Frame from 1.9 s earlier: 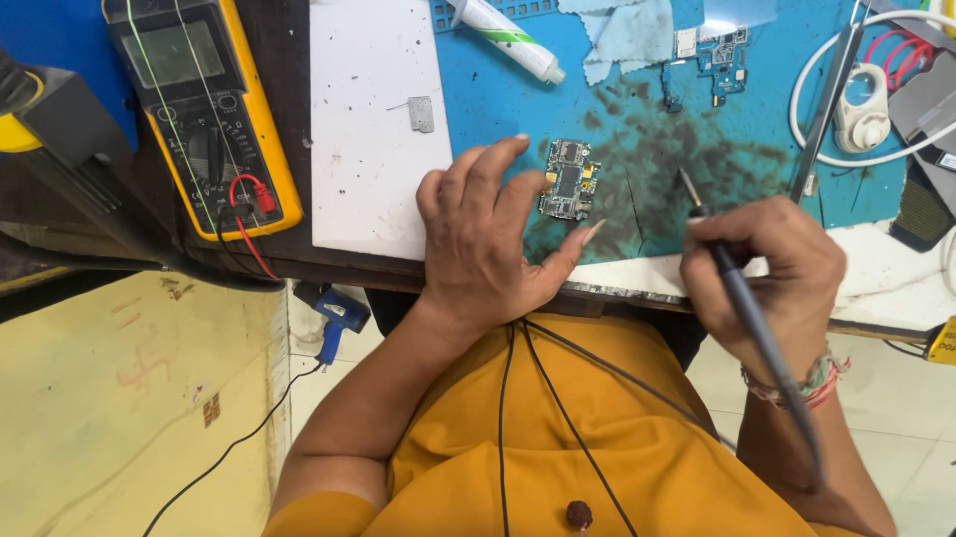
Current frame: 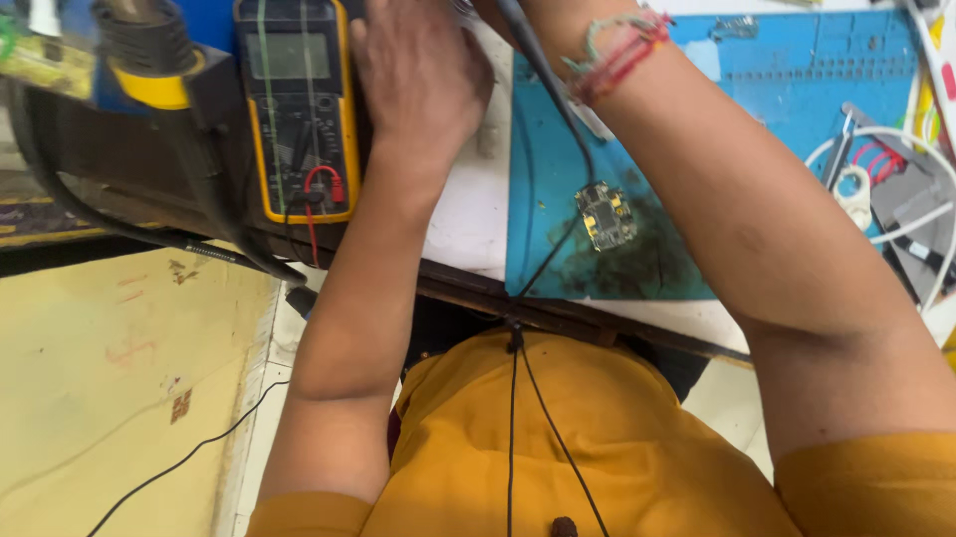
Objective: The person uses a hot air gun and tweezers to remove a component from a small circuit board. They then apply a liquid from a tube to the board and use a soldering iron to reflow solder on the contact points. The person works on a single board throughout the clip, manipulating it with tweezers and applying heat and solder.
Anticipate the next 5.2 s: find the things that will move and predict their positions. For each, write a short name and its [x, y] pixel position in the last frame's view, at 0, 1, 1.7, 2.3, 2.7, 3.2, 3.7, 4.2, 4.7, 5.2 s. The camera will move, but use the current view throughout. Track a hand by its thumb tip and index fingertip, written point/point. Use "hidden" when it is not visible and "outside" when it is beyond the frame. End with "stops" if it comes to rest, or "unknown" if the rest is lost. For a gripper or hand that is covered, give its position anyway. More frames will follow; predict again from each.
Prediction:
small circuit board with yellow components: [605, 216] [605, 216] [605, 216] [605, 216] [605, 216] [617, 235] stops
dark grey soldering iron: hidden hidden hidden [771, 115] [737, 318] [696, 310] [682, 304] stops
left hand: [460, 27]/outside outside/[458, 2] unknown

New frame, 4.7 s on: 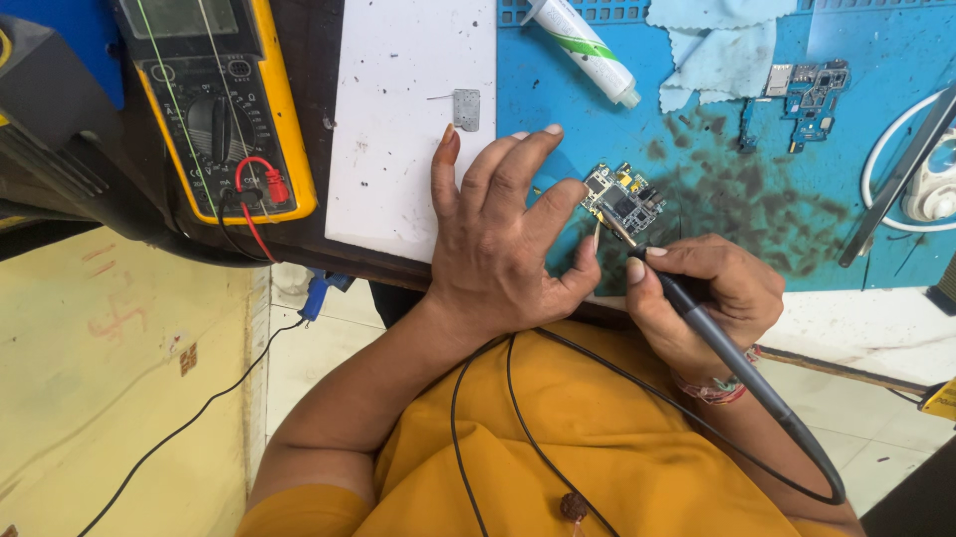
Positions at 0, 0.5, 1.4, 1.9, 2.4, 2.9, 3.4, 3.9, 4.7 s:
dark grey soldering iron: [702, 322] [702, 321] [787, 334] [903, 222] stops
white syringe tube with green label: [586, 51] [586, 51] [586, 51] [586, 51] outside [580, 9] [593, 55] [619, 96] [635, 110]
silver metal tweezers: [902, 170] [902, 170] [902, 170] [902, 170] [924, 155] [935, 169] [903, 234] [905, 264] [885, 251]
left hand: [588, 237]/[570, 194] [588, 236]/[570, 192] [587, 238]/[576, 191] [551, 80]/outside [598, 68]/outside [590, 73]/[598, 12] [604, 87]/[604, 38] [602, 93]/[620, 58] [601, 87]/[632, 50]
right hand: [639, 260]/[661, 259] [640, 257]/[662, 257] [716, 240]/[752, 238] [916, 221]/[955, 198] [892, 196]/[925, 184] [944, 259]/outside [774, 222]/[805, 211] [820, 209]/[862, 210] [784, 194]/[850, 205]

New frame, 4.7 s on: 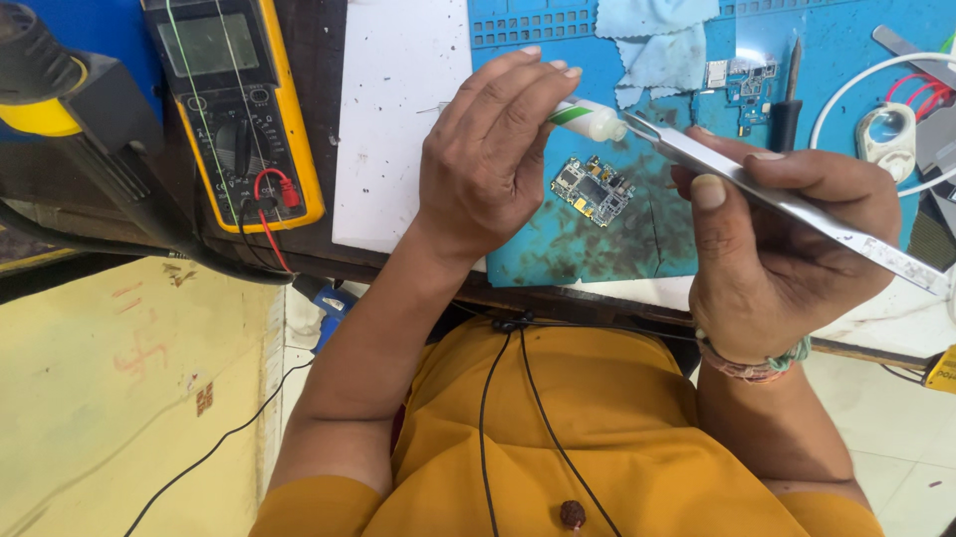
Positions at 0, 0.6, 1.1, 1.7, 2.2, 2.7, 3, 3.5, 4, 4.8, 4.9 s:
dark grey soldering iron: [781, 134] [781, 134] [781, 134] [793, 180] [758, 247] [724, 311] [695, 306] [679, 306] stops
white syringe tube with green label: [575, 115] [530, 45] [425, 2] [425, 2] hidden hidden hidden hidden hidden hidden hidden
silver metal tweezers: [784, 203] [805, 188] [711, 288] [497, 202] [516, 203] [500, 207] [496, 209] [500, 214] [511, 235] stops
left hand: [558, 108]/[574, 74] [497, 81]/[502, 16] [626, 246]/[663, 213] [546, 206]/[543, 190] [572, 215]/[565, 200] [547, 205]/[536, 196] [543, 204]/[532, 195] [546, 211]/[538, 200] [553, 220]/[543, 209] stops
right hand: [713, 175]/[768, 179] [743, 187]/[793, 173] [646, 238]/[672, 228] [773, 197]/[802, 190] [924, 249]/[932, 235] [691, 262]/[707, 252] [639, 254]/[663, 250] [621, 256]/[643, 254] [619, 256]/[642, 255] stops

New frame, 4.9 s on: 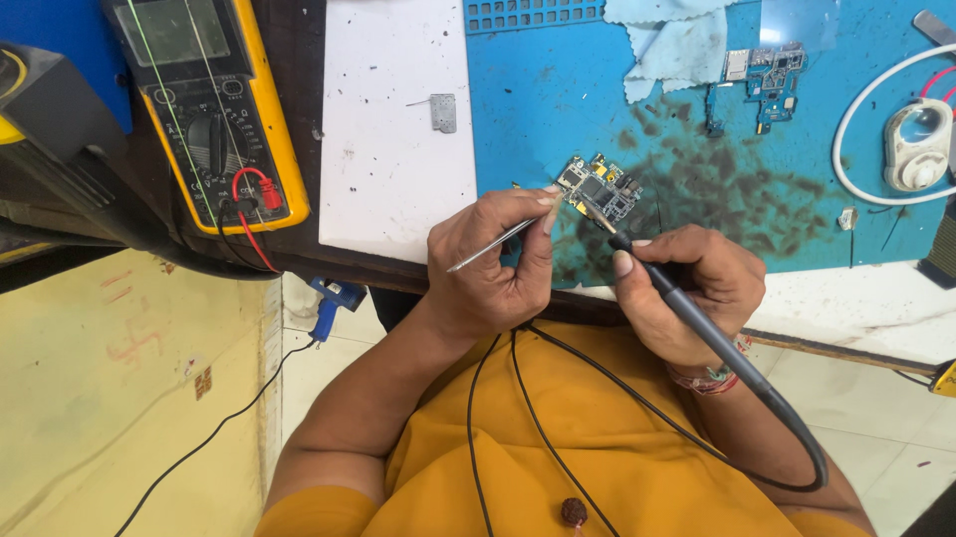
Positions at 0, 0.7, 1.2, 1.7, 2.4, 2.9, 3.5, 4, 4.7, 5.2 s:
dark grey soldering iron: [690, 310] [664, 268] [652, 259] [716, 292] [709, 288] stops
silver metal tweezers: [505, 237] [480, 224] [483, 202] [513, 208] [509, 212] stops
left hand: [549, 212]/[540, 203] [541, 205]/[528, 193] [547, 203]/[532, 178] [566, 194]/[554, 179] stops
right hand: [626, 251]/[647, 255] [619, 224]/[638, 177] [579, 231]/[639, 174] [656, 223]/[680, 221] [643, 223]/[666, 221] stops

